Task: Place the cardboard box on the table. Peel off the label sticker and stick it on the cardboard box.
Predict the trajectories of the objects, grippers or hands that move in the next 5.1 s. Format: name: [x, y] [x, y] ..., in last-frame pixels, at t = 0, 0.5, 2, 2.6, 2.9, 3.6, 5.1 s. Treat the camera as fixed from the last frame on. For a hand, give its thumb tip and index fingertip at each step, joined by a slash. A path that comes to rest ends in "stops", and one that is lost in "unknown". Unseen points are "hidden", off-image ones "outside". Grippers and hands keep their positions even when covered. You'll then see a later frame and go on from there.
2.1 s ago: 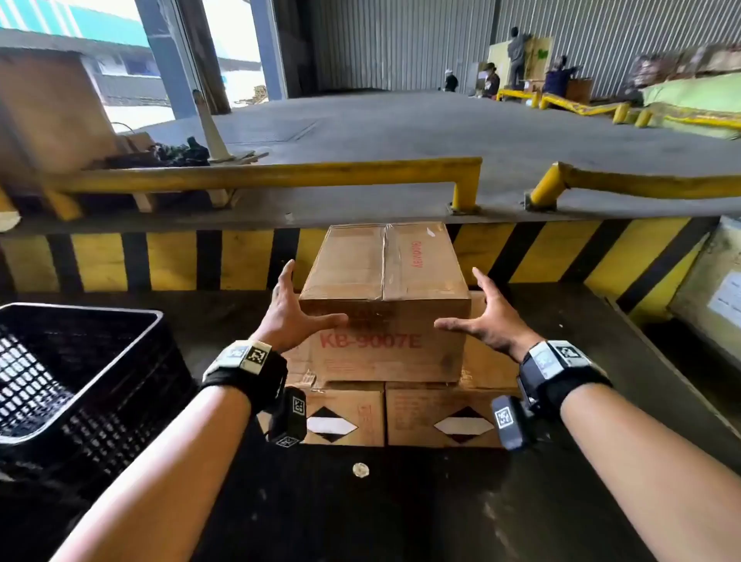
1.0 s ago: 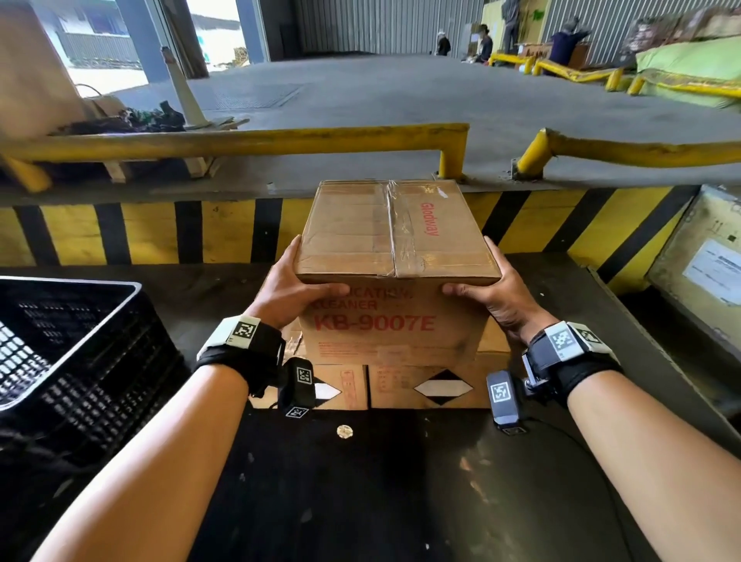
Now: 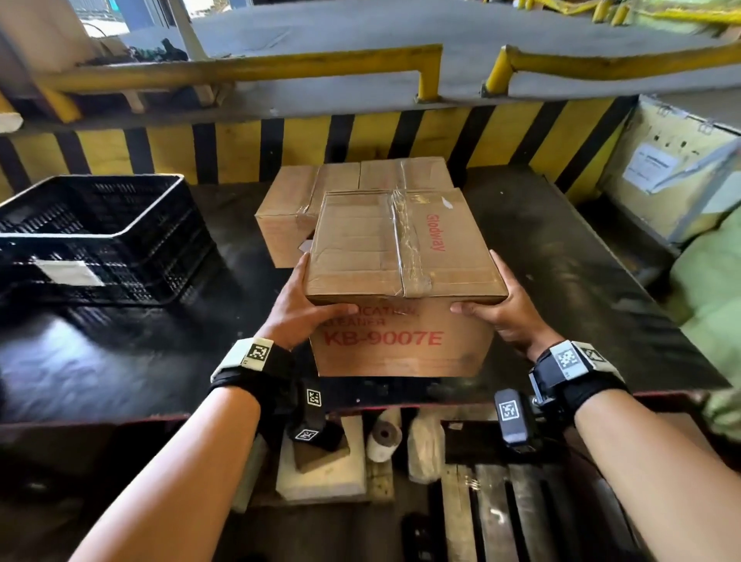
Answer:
Glodway KB-9007E cardboard box: [404, 284] [404, 310] [382, 280] stops
red fragile sticker: hidden [256, 345] [255, 344] [250, 351] [248, 353] stops
left hand: [358, 309]/[308, 252] [366, 336]/[322, 290] [263, 345]/[253, 346] [266, 350]/[244, 352] [256, 357]/[242, 355] [254, 353]/[240, 350] [239, 348]/[235, 346]
right hand: [453, 313]/[480, 254] [448, 338]/[465, 289] [343, 353]/[349, 289] stops

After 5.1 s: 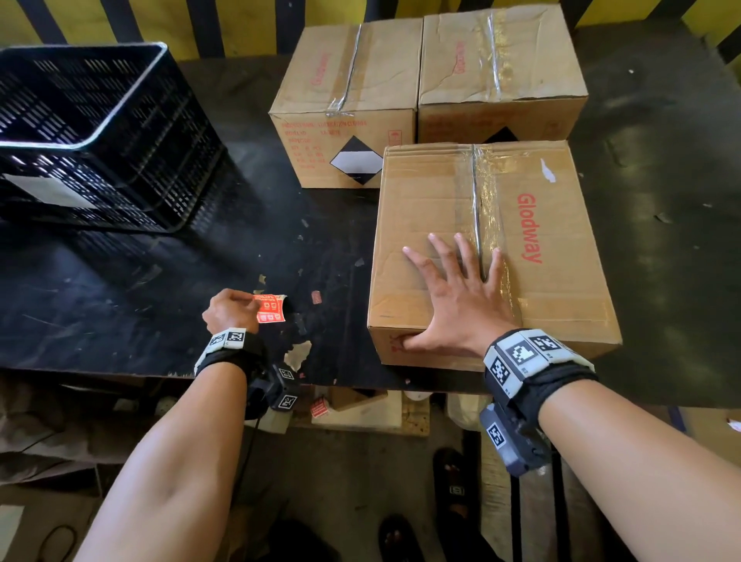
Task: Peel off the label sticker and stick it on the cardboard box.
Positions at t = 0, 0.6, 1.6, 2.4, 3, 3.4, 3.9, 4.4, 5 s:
red fragile sticker: [269, 308] [377, 215] [455, 179] [472, 158] [473, 143] [473, 134] [475, 130] [473, 122] [472, 114]
left hand: [259, 303]/[255, 299] [359, 198]/[365, 194] [448, 175]/[443, 167] [464, 156]/[469, 143] [459, 153]/[468, 137] [456, 152]/[464, 134] [460, 148]/[472, 130] [460, 143]/[466, 125] [457, 133]/[463, 116]
right hand: [400, 346]/[409, 245] [406, 264]/[421, 209] [455, 179]/[461, 186] [477, 147]/[476, 151] [481, 137]/[473, 137] [478, 137]/[469, 132] [478, 128]/[473, 126] [476, 123]/[473, 115] [478, 117]/[473, 105]

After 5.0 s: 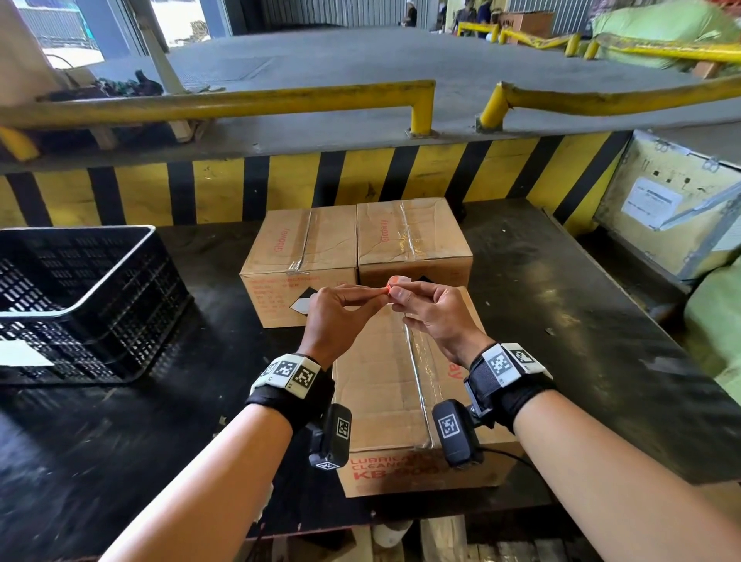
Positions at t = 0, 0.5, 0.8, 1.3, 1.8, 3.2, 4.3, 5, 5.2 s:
red fragile sticker: [390, 289] [391, 286] [392, 286] [392, 285] [390, 285] [388, 284] [392, 295] [396, 301] [404, 307]
left hand: [383, 299]/[385, 289] [381, 297]/[384, 287] [382, 299]/[384, 287] [382, 299]/[384, 288] [385, 300]/[385, 289] [379, 295]/[381, 284] [383, 298]/[387, 297] [389, 300]/[384, 305] [402, 304]/[393, 309]
right hand: [394, 291]/[390, 284] [393, 291]/[389, 284] [394, 291]/[390, 286] [392, 292]/[390, 287] [393, 289]/[391, 288] [392, 289]/[386, 283] [394, 295]/[388, 298] [411, 293]/[416, 287] [421, 305]/[421, 293]

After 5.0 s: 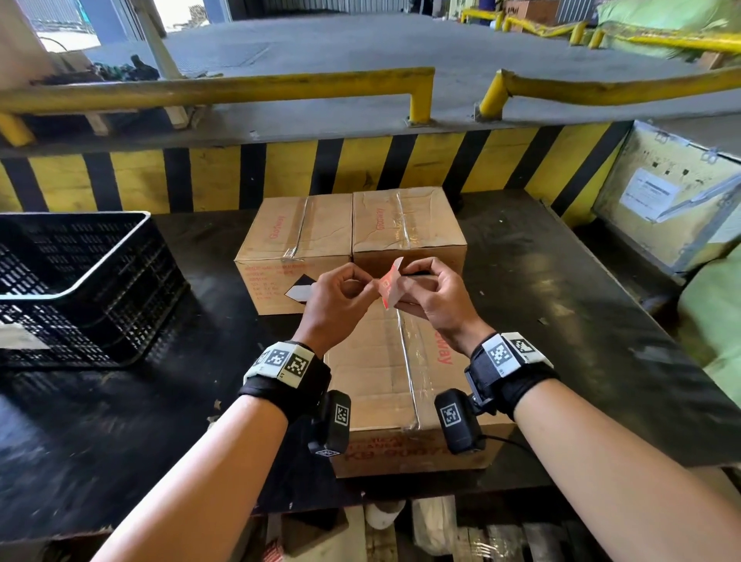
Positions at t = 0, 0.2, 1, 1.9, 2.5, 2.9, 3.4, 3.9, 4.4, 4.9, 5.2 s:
red fragile sticker: [386, 286] [396, 293] [422, 294] [487, 331] [466, 306] [425, 307] [377, 325] [352, 366] [344, 399] stops
white sticker backing paper: [395, 282] [405, 291] [451, 304] [518, 417] [524, 421] stops
left hand: [378, 285]/[374, 290] [391, 289]/[382, 294] [394, 300]/[392, 304] [444, 332]/[446, 333] [441, 306]/[435, 310] [419, 324]/[411, 325] [354, 336]/[356, 335] [343, 367]/[344, 363] [340, 398]/[341, 395] [338, 403]/[314, 385] [340, 404]/[332, 405]
right hand: [401, 279]/[406, 272] [411, 290]/[411, 279] [459, 299]/[448, 293] [524, 418]/[517, 408] [453, 279]/[456, 308] [423, 289]/[423, 296] [390, 305]/[389, 311] [367, 341]/[370, 345] [361, 382]/[364, 376] [360, 388]/[363, 380] [363, 387]/[366, 383]

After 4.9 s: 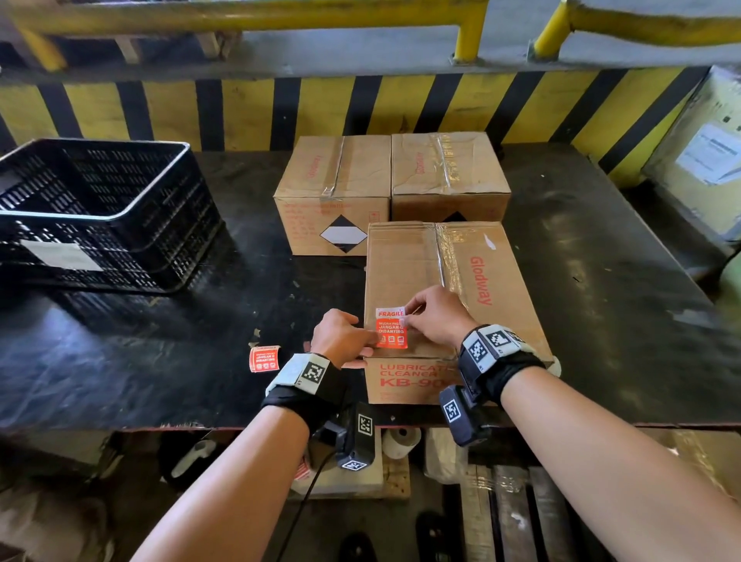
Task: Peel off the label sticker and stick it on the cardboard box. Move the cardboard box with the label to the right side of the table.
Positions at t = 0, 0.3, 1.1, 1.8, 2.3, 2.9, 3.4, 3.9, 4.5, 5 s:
left hand: [380, 332]/[355, 316] [381, 333]/[373, 334] [382, 334]/[363, 329] [382, 338]/[387, 316] [381, 339]/[385, 310] [386, 377]/[372, 297] [385, 376]/[367, 296] [384, 375]/[368, 296] [384, 377]/[367, 295] [396, 375]/[372, 284]
right hand: [401, 320]/[404, 314] [403, 320]/[406, 316] [398, 323]/[407, 318] [396, 327]/[410, 317] [402, 324]/[403, 300] [401, 335]/[393, 303] [388, 377]/[384, 321] [390, 387]/[382, 340] [375, 378]/[380, 316] [461, 333]/[481, 278]

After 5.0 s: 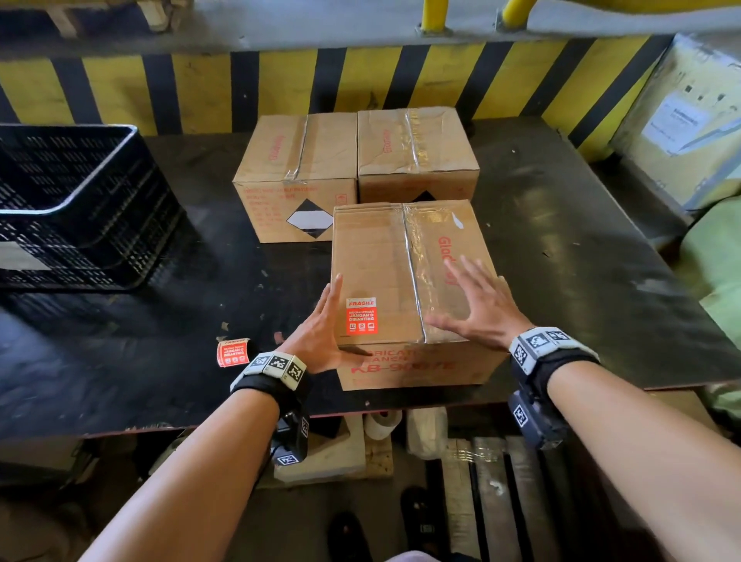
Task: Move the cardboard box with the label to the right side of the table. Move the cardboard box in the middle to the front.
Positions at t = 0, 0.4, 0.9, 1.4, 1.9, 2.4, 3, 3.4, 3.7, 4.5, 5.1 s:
Glodway KB-9007E cardboard box: [415, 293] [418, 294] [446, 316] [574, 323] [590, 215] [553, 173] [543, 152] [543, 147] [543, 146] [538, 145] [544, 131]
red fragile sticker: [361, 316] [365, 317] [391, 321] [512, 300] [544, 190] [517, 172] [514, 160] [513, 156] [513, 157] [509, 160] [511, 146]
left hand: [365, 362]/[337, 270] [365, 360]/[337, 273] [400, 362]/[358, 275] [514, 349]/[480, 244] [544, 230]/[517, 169] [526, 205]/[498, 156] [515, 193]/[491, 148] [515, 190]/[492, 145] [514, 190]/[492, 145] [507, 184]/[494, 148] [406, 168]/[381, 138]
right hand: [428, 316]/[448, 258] [459, 359]/[480, 281] [489, 365]/[516, 285] [616, 375]/[677, 292] [616, 255]/[660, 203] [584, 212]/[605, 162] [576, 194]/[590, 146] [576, 188]/[587, 140] [575, 187]/[588, 140] [581, 188]/[584, 145] [448, 166]/[454, 125]

